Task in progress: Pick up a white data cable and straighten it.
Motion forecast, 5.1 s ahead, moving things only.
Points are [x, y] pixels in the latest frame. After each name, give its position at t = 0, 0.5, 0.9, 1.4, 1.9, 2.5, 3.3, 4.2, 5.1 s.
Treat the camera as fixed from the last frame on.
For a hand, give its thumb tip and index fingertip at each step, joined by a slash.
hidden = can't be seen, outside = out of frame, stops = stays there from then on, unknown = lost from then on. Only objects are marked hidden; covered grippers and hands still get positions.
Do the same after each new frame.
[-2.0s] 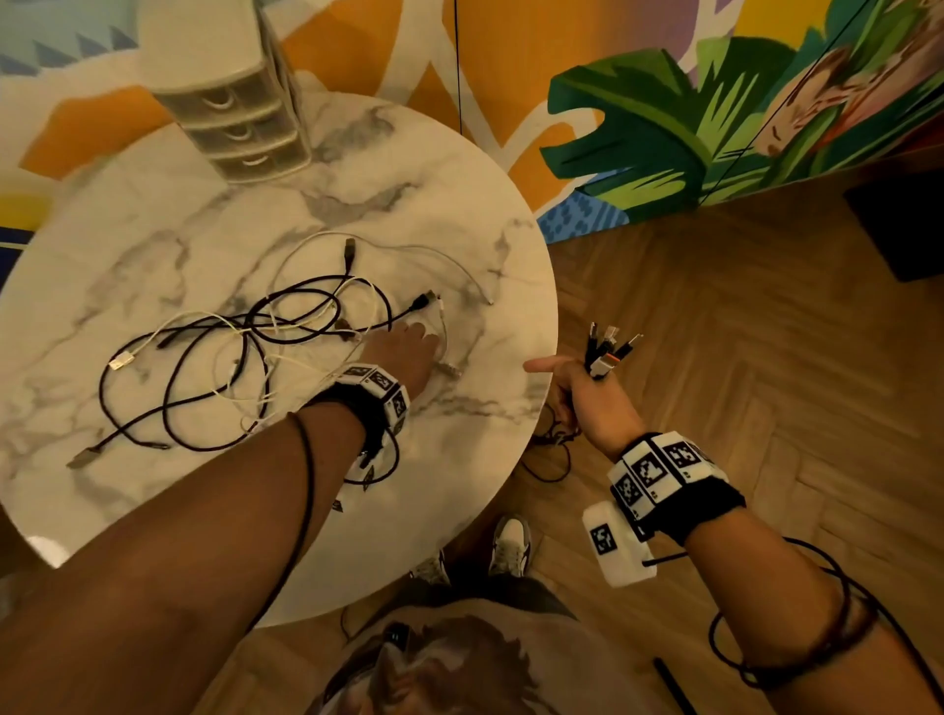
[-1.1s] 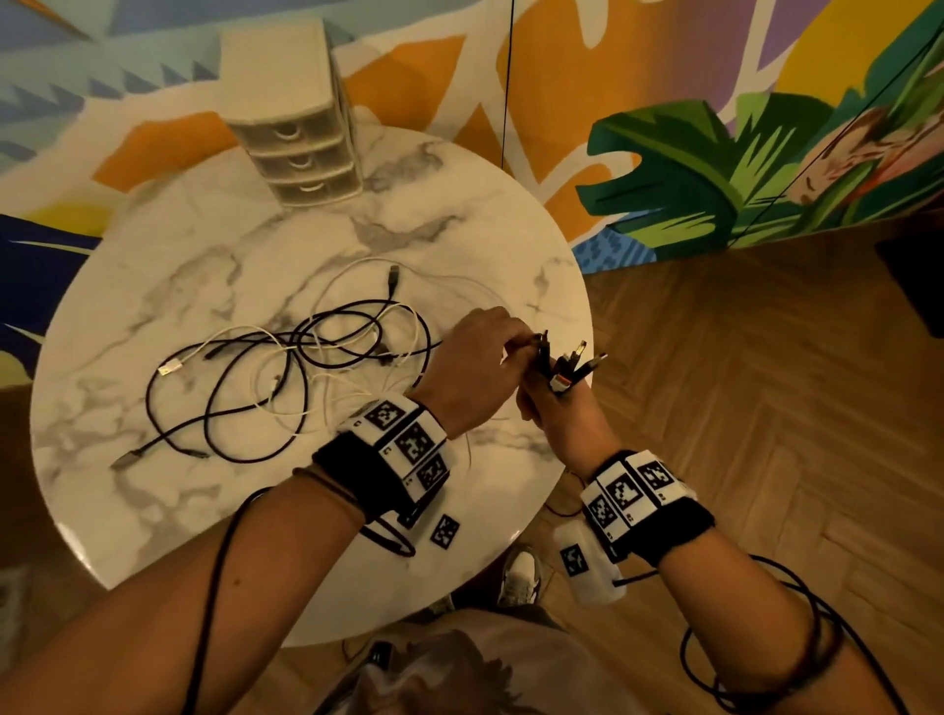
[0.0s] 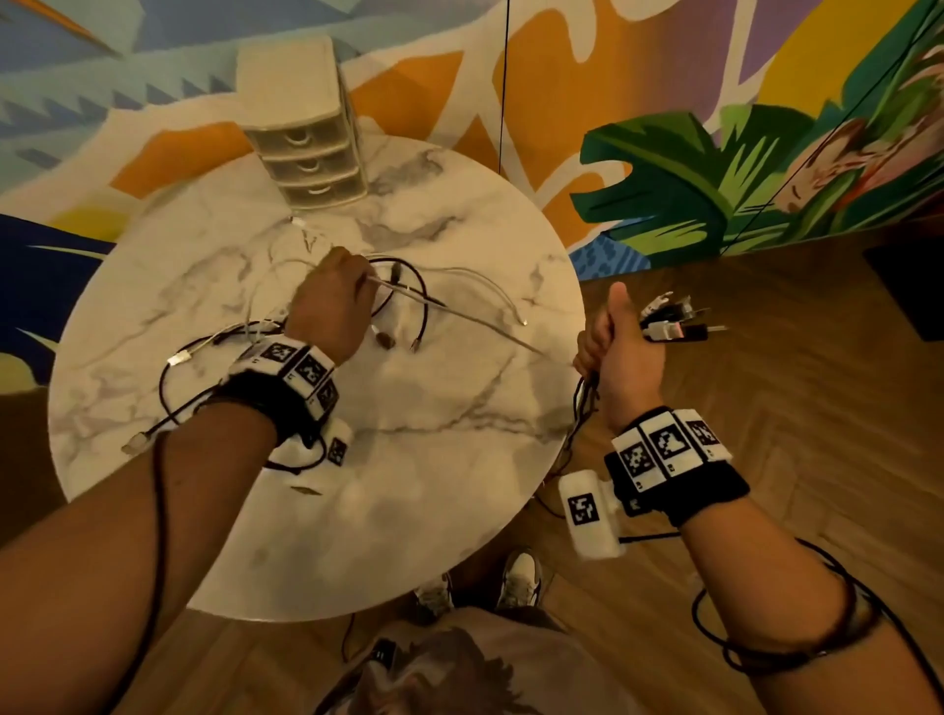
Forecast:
bundle of data cables: [649, 332] [539, 363] [504, 355] [614, 316] [592, 333] [511, 321] [609, 297] [665, 301] [815, 341]
white data cable: [443, 307] [451, 332] [406, 380] [446, 332] [397, 367] [417, 353] [454, 346] [453, 309] [681, 345]
left hand: [370, 280]/[368, 285] [415, 347]/[418, 367] [447, 414]/[451, 428] [338, 356]/[334, 362] [347, 323]/[338, 347] [384, 361]/[375, 367] [346, 355]/[340, 353] [298, 316]/[304, 325] [669, 375]/[640, 392]
right hand: [618, 285]/[616, 340] [493, 341]/[492, 397] [470, 359]/[459, 392] [582, 282]/[567, 318] [556, 298]/[512, 350] [465, 309]/[431, 342] [579, 257]/[529, 298] [643, 256]/[590, 295] [783, 299]/[712, 325]

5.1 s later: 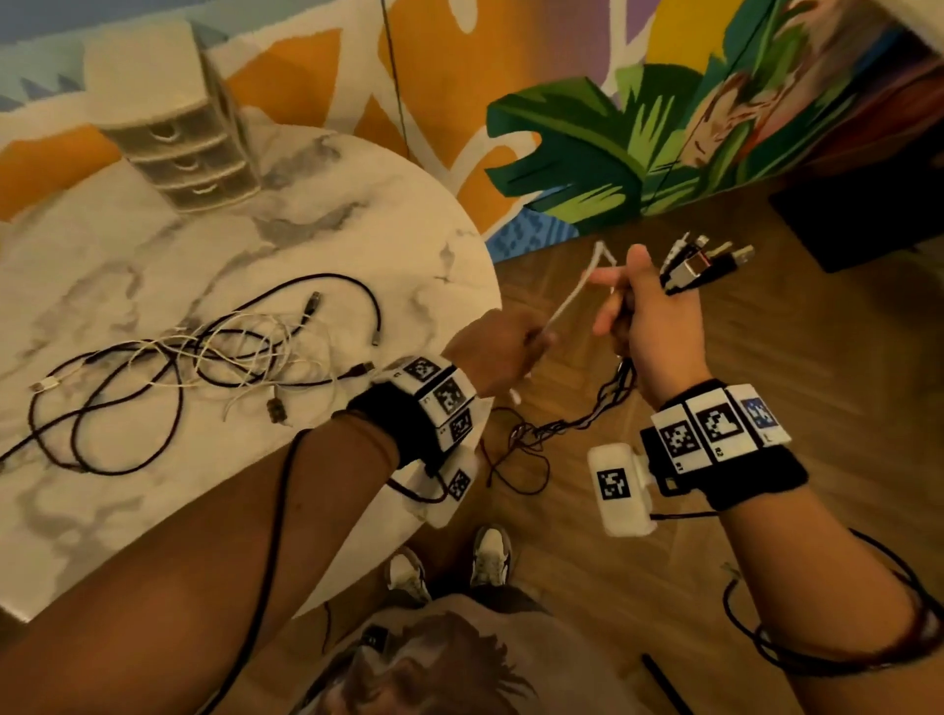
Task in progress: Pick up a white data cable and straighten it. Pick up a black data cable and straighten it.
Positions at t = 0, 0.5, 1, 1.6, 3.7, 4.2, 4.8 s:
bundle of data cables: [676, 277] [714, 276] [685, 220] [676, 214] hidden [534, 318] [508, 328]
black data cable: [125, 395] [125, 395] [125, 395] [125, 395] [125, 395] [125, 395] [170, 391]
left hand: [561, 330]/[542, 351] [668, 359]/[669, 326] [716, 233]/[689, 259] [730, 204]/[683, 224] [577, 295]/[553, 308] [463, 255]/[458, 268] [411, 331]/[405, 327]
right hand: [643, 241]/[588, 275] [668, 238]/[617, 280] [572, 348]/[612, 374] [586, 387]/[596, 414] unknown

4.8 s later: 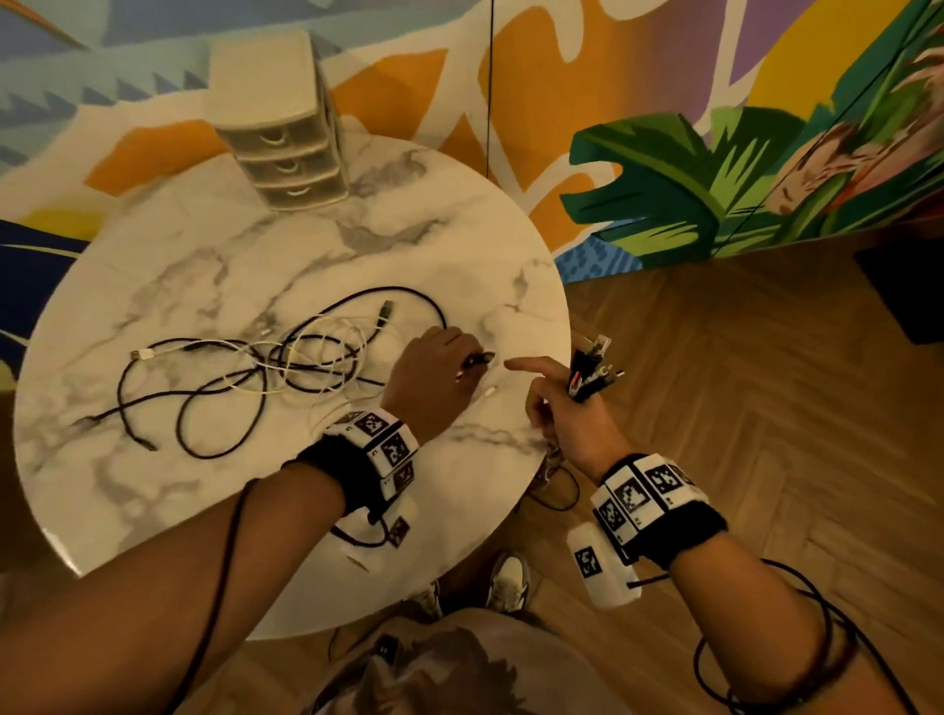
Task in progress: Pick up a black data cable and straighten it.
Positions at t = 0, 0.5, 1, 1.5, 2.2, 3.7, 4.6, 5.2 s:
bundle of data cables: [587, 377] [513, 356] [594, 350] [609, 344] [490, 372] [621, 333] [740, 358] [849, 414]
black data cable: [243, 386] [237, 406] [363, 374] [393, 431] [517, 383] [377, 321] [587, 457] [723, 492]
left hand: [485, 364]/[478, 359] [484, 337]/[488, 327] [382, 386]/[377, 369] [452, 442]/[453, 419] [444, 403]/[444, 400] [244, 308]/[252, 309] [503, 545]/[483, 550] [567, 492]/[546, 483]
right hand: [542, 374]/[508, 366] [477, 364]/[472, 368] [542, 323]/[519, 377] [558, 309]/[555, 366] [445, 374]/[447, 428] [583, 295]/[528, 333] [707, 323]/[659, 346] [812, 370]/[729, 391]

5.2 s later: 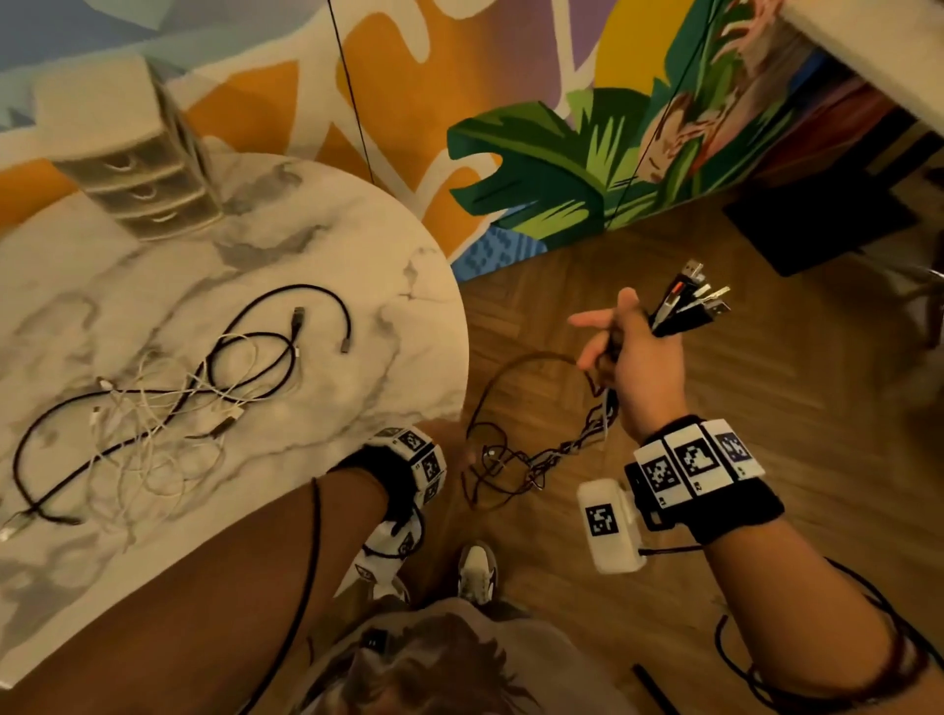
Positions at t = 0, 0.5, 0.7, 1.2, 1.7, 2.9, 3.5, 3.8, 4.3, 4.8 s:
bundle of data cables: [667, 317] [652, 284] [591, 255] [566, 315] [604, 289] [505, 465] [523, 322] [522, 336] [483, 350] [460, 296]
black data cable: [221, 346] [221, 346] [221, 346] [221, 346] [221, 346] [221, 346] [221, 346] [230, 328] [297, 354] [263, 316]
left hand: [477, 453]/[461, 451] [611, 315]/[628, 332] [609, 277]/[582, 298] [630, 159]/[614, 193] [620, 289]/[608, 310] [565, 339]/[563, 346] [361, 312]/[350, 318] [339, 331]/[321, 333] [447, 408]/[436, 406] [273, 391]/[273, 413]
right hand: [633, 287]/[577, 321] [609, 259]/[558, 281] [507, 386]/[535, 407] [555, 381]/[558, 401] [565, 371]/[549, 335] [499, 349]/[502, 337] [488, 331]/[447, 330] [487, 347]/[452, 355] [446, 355]/[429, 380] [418, 300]/[420, 329]

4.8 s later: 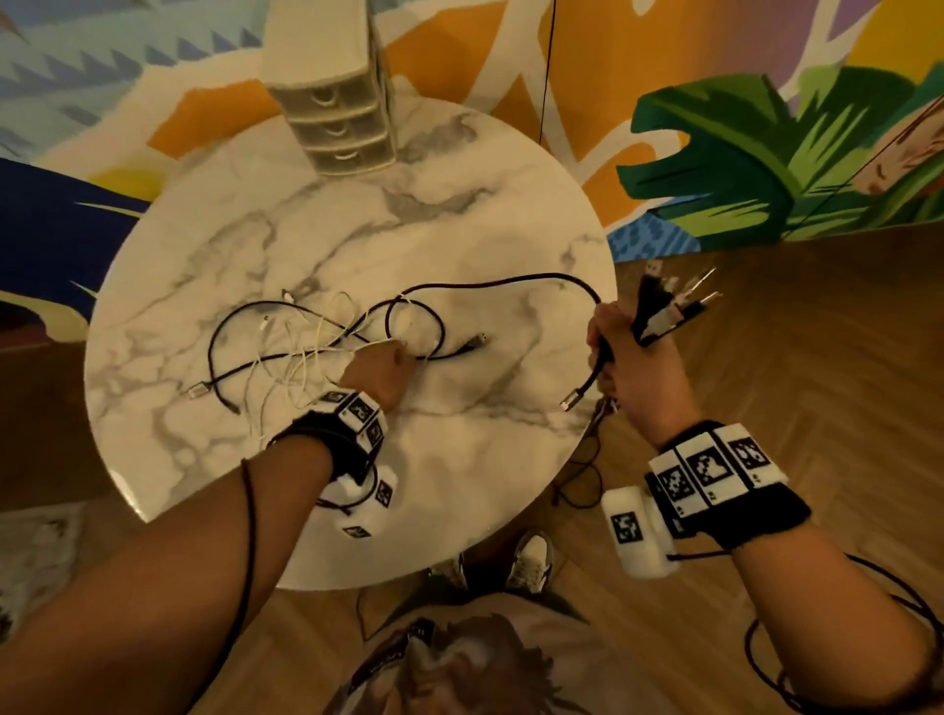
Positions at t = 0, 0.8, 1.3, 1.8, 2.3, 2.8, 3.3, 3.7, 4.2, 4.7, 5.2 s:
bundle of data cables: [652, 318] [559, 356] [596, 351] [628, 329] [520, 345] [635, 338] [570, 345] [597, 338] [623, 349] [631, 298] [720, 330]
black data cable: [435, 289] [374, 332] [422, 271] [445, 382] [422, 334] [414, 352] [450, 464] [481, 451] [552, 480] hidden hidden
left hand: [413, 354]/[407, 374] [513, 351]/[506, 371] [378, 198]/[394, 205] [353, 291]/[375, 309] [383, 280]/[395, 294] [293, 199]/[325, 229] [550, 294]/[535, 310] [573, 281]/[582, 289] [610, 309]/[630, 299] [673, 309]/[675, 352] outside/[902, 189]
right hand: [598, 309]/[595, 344] [517, 338]/[504, 372] [557, 332]/[560, 383] [595, 307]/[564, 311] [487, 340]/[504, 382] [603, 322]/[588, 373] [514, 334]/[497, 359] [528, 322]/[538, 359] [554, 331]/[550, 370] [611, 343]/[599, 332] [701, 428]/[712, 458]

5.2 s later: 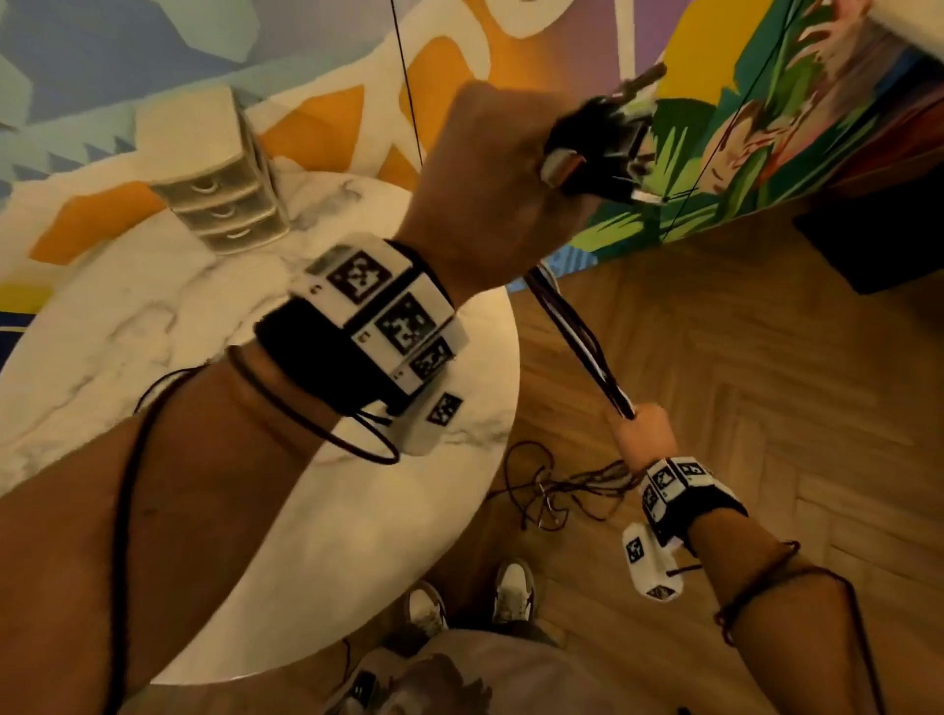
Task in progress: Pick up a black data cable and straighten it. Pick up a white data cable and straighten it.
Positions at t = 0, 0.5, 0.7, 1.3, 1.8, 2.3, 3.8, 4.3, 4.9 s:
bundle of data cables: [568, 317] [634, 343] [643, 323] [663, 192] [646, 240] [646, 258] [628, 303] [582, 382] [536, 460]
left hand: [619, 141]/[594, 183] [641, 324]/[621, 332] [666, 299]/[661, 315] [626, 27]/[612, 49] [635, 114]/[629, 130] [669, 136]/[661, 122] [679, 283]/[631, 291] [640, 281]/[597, 238] [568, 346]/[557, 347]
right hand: [603, 410]/[614, 433] [593, 362]/[615, 371] [595, 345]/[619, 357] [683, 283]/[670, 306] [678, 328]/[674, 353] [611, 305]/[629, 326] unknown

